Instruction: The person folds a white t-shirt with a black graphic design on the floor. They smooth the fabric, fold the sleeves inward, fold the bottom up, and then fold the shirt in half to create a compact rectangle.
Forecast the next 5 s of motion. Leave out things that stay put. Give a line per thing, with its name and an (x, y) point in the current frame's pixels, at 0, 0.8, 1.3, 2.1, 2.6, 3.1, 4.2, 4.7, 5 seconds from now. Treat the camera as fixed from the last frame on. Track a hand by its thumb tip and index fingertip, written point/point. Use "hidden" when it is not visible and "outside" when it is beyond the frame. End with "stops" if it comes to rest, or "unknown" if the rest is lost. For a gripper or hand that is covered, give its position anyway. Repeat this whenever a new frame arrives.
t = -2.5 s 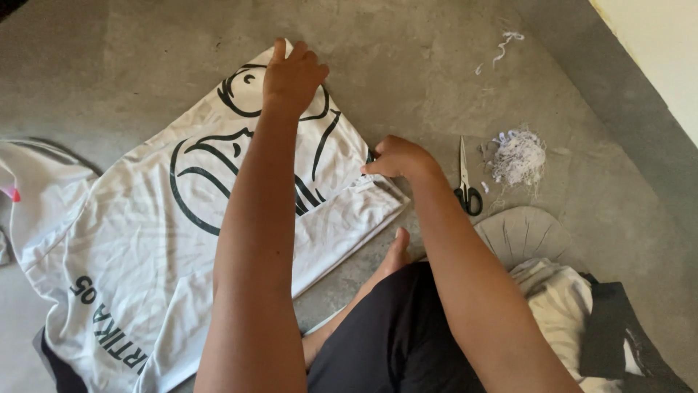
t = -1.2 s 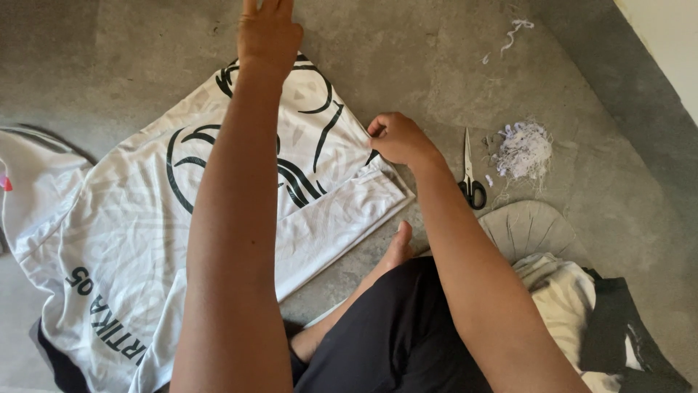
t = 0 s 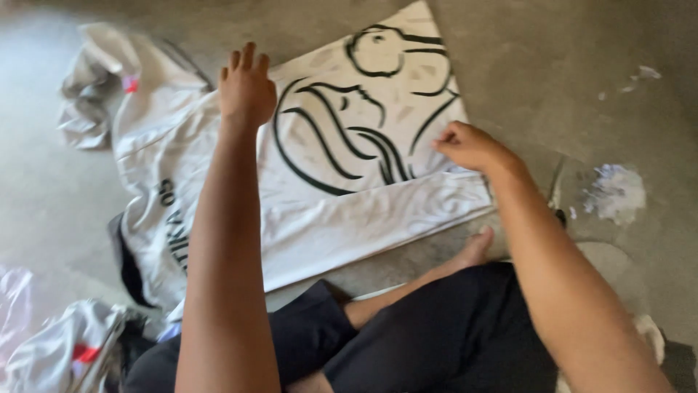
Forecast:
white long-sleeved shirt with black graphic: (292, 169) (292, 169) (292, 169) (301, 188) (306, 194) (312, 188) (312, 186) (304, 190) (297, 195)
left hand: (268, 83)/(265, 60) (150, 113)/(135, 104) unknown
right hand: (433, 144)/(443, 145) (416, 134)/(438, 140) (410, 33)/(402, 11) (452, 94)/(453, 89) (441, 140)/(445, 127) (351, 234)/(349, 211) (272, 295)/(275, 269) (306, 255)/(307, 242) (282, 249)/(281, 208)

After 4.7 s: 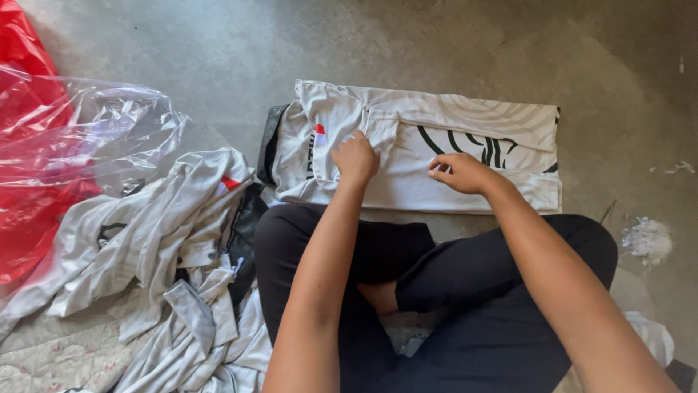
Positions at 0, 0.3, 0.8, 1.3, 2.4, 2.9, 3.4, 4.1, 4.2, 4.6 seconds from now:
left hand: (371, 150)/(359, 145) (395, 155)/(400, 151) (385, 159)/(372, 158) (331, 158)/(328, 158) (413, 155)/(417, 138) (412, 176)/(417, 167) (351, 200)/(341, 182) (353, 155)/(354, 155) (355, 153)/(358, 152) (360, 148)/(364, 147)
right hand: (434, 174)/(431, 170) (422, 160)/(428, 136) (425, 209)/(411, 200) (418, 248)/(401, 250) (447, 126)/(451, 145) (446, 160)/(440, 156) (463, 121)/(464, 132) (485, 149)/(489, 134) (471, 153)/(474, 137) (461, 160)/(466, 159)

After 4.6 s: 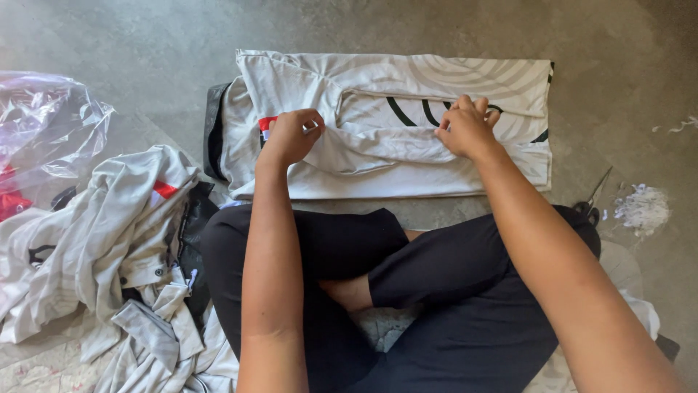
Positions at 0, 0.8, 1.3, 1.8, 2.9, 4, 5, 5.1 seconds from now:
left hand: (318, 133)/(323, 131) (336, 113)/(327, 104) (329, 123)/(329, 122) (346, 104)/(329, 76) (280, 90)/(255, 64) (313, 112)/(313, 108) (300, 91)/(299, 82) (292, 87)/(294, 78)
right hand: (438, 135)/(444, 134) (487, 113)/(496, 101) (514, 107)/(517, 104) (514, 74)/(530, 53) (499, 77)/(515, 61) (425, 131)/(428, 126) (504, 77)/(508, 75) (508, 79)/(513, 77)

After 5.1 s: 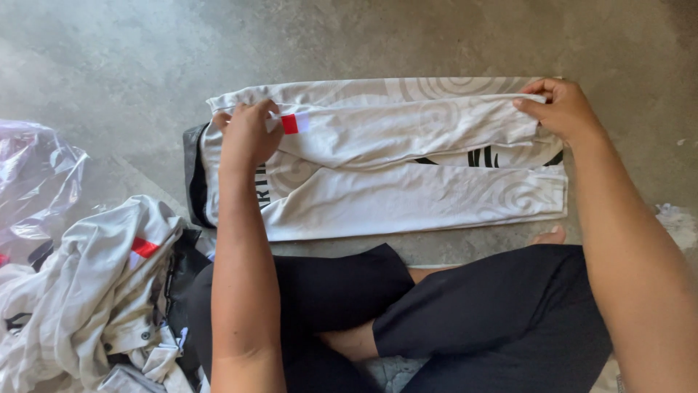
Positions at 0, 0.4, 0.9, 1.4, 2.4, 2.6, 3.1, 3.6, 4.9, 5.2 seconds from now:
left hand: (276, 126)/(278, 114) (261, 90)/(272, 85) (254, 94)/(259, 87) (257, 85)/(265, 82) (233, 95)/(232, 90) (275, 91)/(266, 88) (342, 142)/(323, 109) (357, 162)/(347, 135) (310, 124)/(309, 122) (311, 139)/(312, 131)
right hand: (515, 102)/(521, 99) (534, 88)/(545, 81) (539, 95)/(528, 88) (531, 94)/(530, 80) (522, 96)/(528, 76) (499, 96)/(500, 82) (543, 106)/(547, 112) (515, 126)/(528, 137) (488, 126)/(488, 125) (487, 136)/(486, 133)

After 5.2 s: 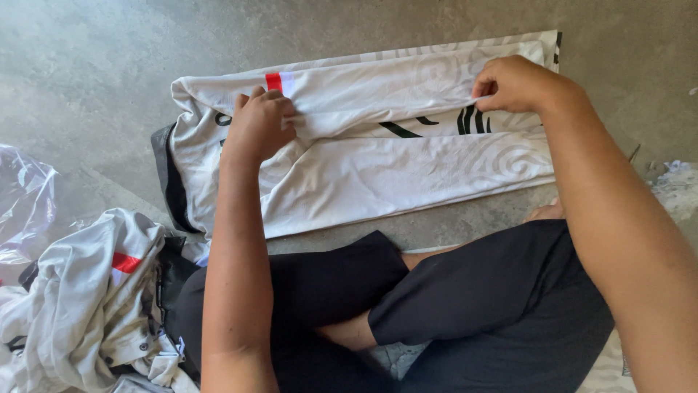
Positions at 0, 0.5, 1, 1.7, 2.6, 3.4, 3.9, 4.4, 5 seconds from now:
left hand: (288, 131)/(288, 123) (236, 89)/(234, 69) (222, 78)/(225, 72) (231, 78)/(231, 77) (342, 116)/(317, 75) (338, 113)/(316, 74) (229, 93)/(189, 81) (332, 111)/(310, 75) (337, 111)/(312, 77)
right hand: (478, 109)/(476, 106) (515, 59)/(514, 44) (541, 38)/(548, 30) (545, 42)/(554, 41) (510, 82)/(528, 44) (471, 81)/(474, 44) (468, 80)/(475, 42) (487, 79)/(491, 44) (381, 131)/(378, 93)

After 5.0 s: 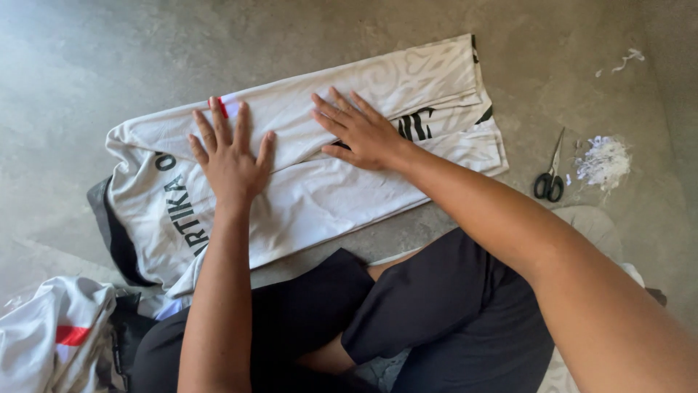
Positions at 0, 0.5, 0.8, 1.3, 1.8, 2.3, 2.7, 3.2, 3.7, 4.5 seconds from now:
white long-sleeved shirt with black graphic: (305, 162) (305, 162) (305, 162) (305, 162) (305, 162) (305, 162) (305, 162) (322, 152) (321, 148) (267, 175)
left hand: (274, 135)/(244, 105) (271, 136)/(243, 104) (265, 135)/(235, 105) (252, 139)/(218, 105) (316, 203)/(291, 147) (304, 183)/(281, 144) (326, 138)/(314, 113) (437, 56)/(460, 51) (442, 50)/(439, 57) (334, 110)/(347, 86)
right hand: (323, 148)/(314, 112) (438, 79)/(439, 48) (426, 70)/(427, 40) (381, 86)/(380, 49) (356, 175)/(349, 107) (363, 134)/(368, 92) (425, 84)/(437, 65) (477, 122)/(489, 115) (469, 125)/(477, 115) (356, 180)/(380, 170)

